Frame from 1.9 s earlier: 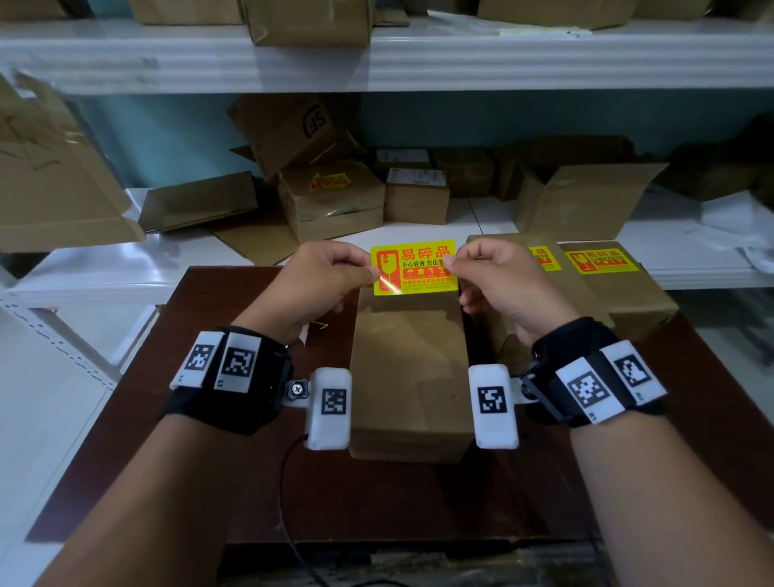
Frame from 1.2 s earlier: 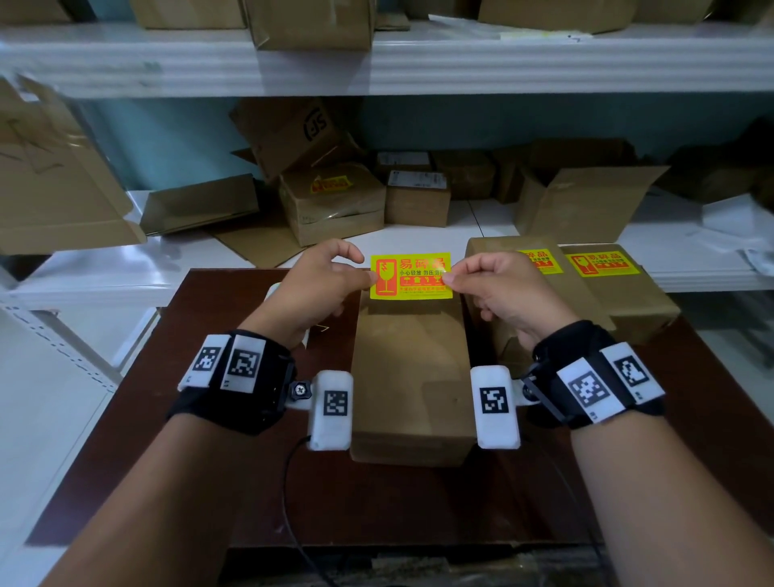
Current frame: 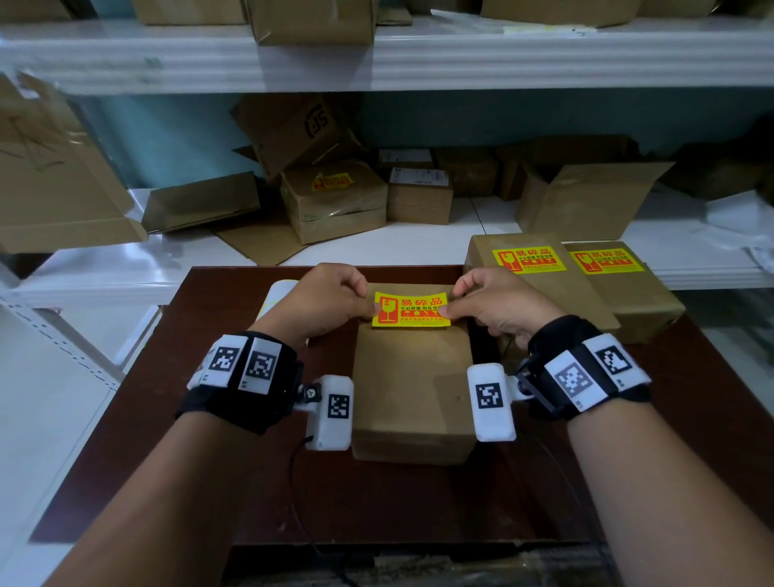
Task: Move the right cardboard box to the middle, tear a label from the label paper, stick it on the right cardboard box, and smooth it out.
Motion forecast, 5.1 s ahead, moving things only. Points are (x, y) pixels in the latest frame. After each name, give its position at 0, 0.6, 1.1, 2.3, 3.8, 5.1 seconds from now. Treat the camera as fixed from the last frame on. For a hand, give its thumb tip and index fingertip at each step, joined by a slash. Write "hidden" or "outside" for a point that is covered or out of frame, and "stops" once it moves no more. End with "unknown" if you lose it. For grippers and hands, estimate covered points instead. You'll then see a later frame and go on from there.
yellow fragile label: (411, 310) (412, 311) (413, 314) (412, 316) (423, 256) (407, 265)
brown cardboard box: (412, 367) (412, 367) (412, 367) (412, 367) (421, 293) (408, 302)
left hand: (381, 309)/(369, 298) (381, 313)/(366, 303) (382, 313)/(369, 303) (380, 314)/(363, 309) (388, 293)/(396, 250) (390, 254)/(364, 248)
right hand: (436, 310)/(449, 298) (436, 313)/(451, 296) (438, 316)/(452, 300) (435, 319)/(449, 301) (402, 269)/(459, 233) (437, 244)/(454, 227)

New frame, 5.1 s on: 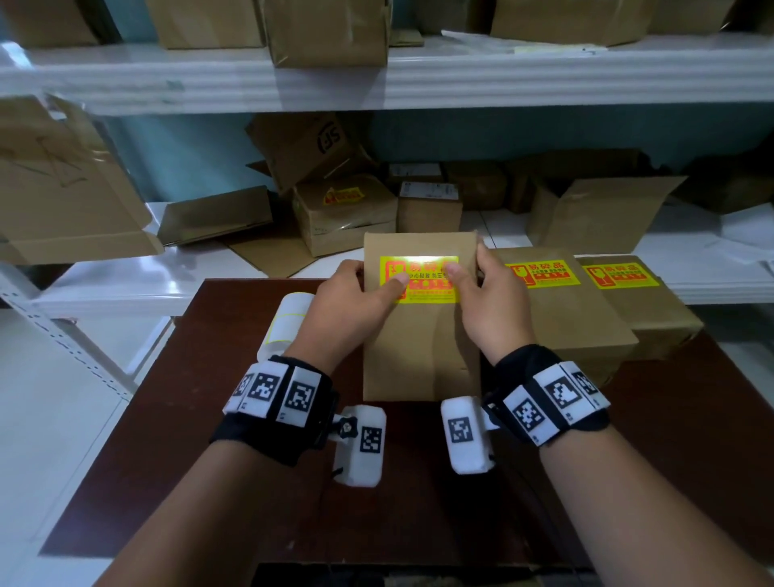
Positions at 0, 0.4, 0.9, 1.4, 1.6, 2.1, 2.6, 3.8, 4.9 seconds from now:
left hand: (402, 269)/(375, 263) (374, 248)/(361, 274) (397, 249)/(378, 270) (367, 247)/(375, 273) (399, 263)/(373, 261) (403, 270)/(384, 264) (398, 260)/(378, 261) (362, 252)/(365, 256) (381, 255)/(378, 260)
right hand: (448, 258)/(465, 242) (424, 258)/(452, 236) (452, 251)/(463, 242) (417, 267)/(460, 237) (415, 278)/(449, 247) (431, 266)/(451, 249) (438, 262)/(453, 244) (469, 250)/(460, 246) (441, 270)/(451, 240)

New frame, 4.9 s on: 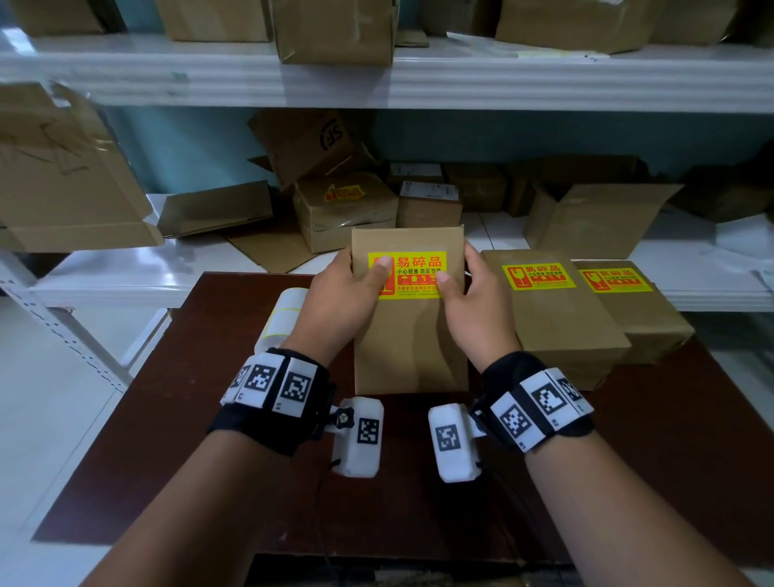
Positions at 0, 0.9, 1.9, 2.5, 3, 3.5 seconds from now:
yellow fragile label: (408, 275) (403, 272) (416, 256) (417, 265) (419, 270) (386, 273)
brown cardboard box: (409, 310) (405, 307) (419, 292) (423, 309) (424, 315) (386, 319)
brown cardboard box: (554, 316) (554, 316) (554, 316) (554, 316) (525, 320) (491, 332)
small brown cardboard box: (635, 309) (635, 309) (635, 309) (635, 309) (603, 306) (573, 318)
left hand: (381, 253)/(378, 257) (363, 264)/(373, 250) (398, 278)/(366, 257) (412, 312)/(386, 281) (412, 303)/(376, 286) (374, 312)/(352, 298)
right hand: (439, 269)/(450, 240) (451, 267)/(443, 242) (428, 294)/(478, 234) (558, 263)/(560, 247) (554, 303)/(564, 297) (505, 322)/(528, 313)

